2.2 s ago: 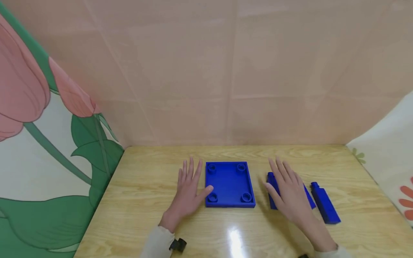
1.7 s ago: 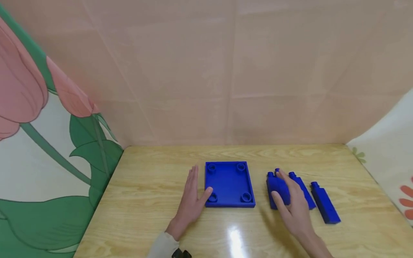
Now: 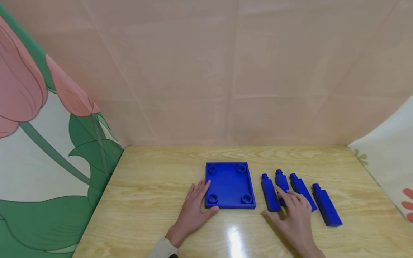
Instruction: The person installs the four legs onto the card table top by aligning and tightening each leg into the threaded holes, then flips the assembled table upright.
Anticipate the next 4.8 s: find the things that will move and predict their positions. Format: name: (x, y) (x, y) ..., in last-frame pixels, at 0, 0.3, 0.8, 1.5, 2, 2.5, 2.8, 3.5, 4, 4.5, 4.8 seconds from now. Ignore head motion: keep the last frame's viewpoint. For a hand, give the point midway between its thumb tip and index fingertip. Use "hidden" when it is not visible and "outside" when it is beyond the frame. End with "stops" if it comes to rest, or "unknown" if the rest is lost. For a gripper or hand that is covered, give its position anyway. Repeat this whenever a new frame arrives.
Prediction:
blue plastic table leg: (270, 193) (270, 193) (272, 191) (274, 193) (272, 176) (240, 162) (226, 159) (215, 157) (211, 160) stops
right hand: (277, 200) (278, 200) (287, 197) (296, 192) (285, 170) (248, 156) (236, 149) (225, 147) (219, 150) stops

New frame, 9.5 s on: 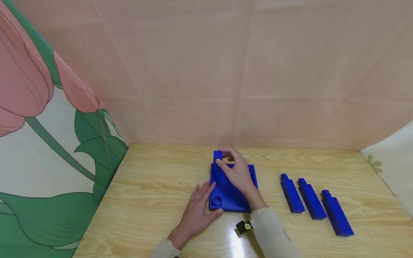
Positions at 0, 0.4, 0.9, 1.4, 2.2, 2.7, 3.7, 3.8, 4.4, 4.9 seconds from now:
right hand: (225, 155) (225, 155) (232, 155) (262, 172) (307, 196) (307, 200) (313, 199) (315, 199) (314, 196) (305, 184)

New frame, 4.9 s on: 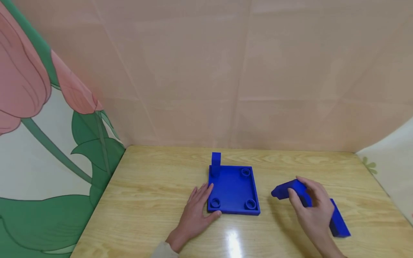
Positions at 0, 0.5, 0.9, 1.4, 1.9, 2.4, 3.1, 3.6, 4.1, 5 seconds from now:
blue plastic table leg: (288, 189) (271, 175) (260, 165) (251, 162) stops
right hand: (302, 185) (282, 169) (270, 157) (264, 150) (257, 154) (261, 153) (261, 155) (259, 154) (260, 157) (257, 157)

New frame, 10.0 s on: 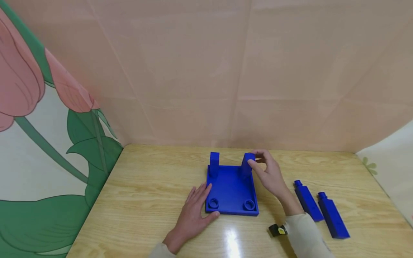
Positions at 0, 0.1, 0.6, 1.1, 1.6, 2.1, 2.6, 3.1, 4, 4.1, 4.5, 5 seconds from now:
blue plastic table leg: (308, 201) (308, 201) (308, 201) (308, 201) (308, 201) (308, 201) (308, 201) (309, 202) (311, 203) (312, 203) (313, 208) (310, 213)
right hand: (259, 157) (259, 157) (258, 157) (260, 154) (275, 165) (304, 188) (325, 206) (325, 209) (331, 209) (333, 208) (336, 211) (331, 210)

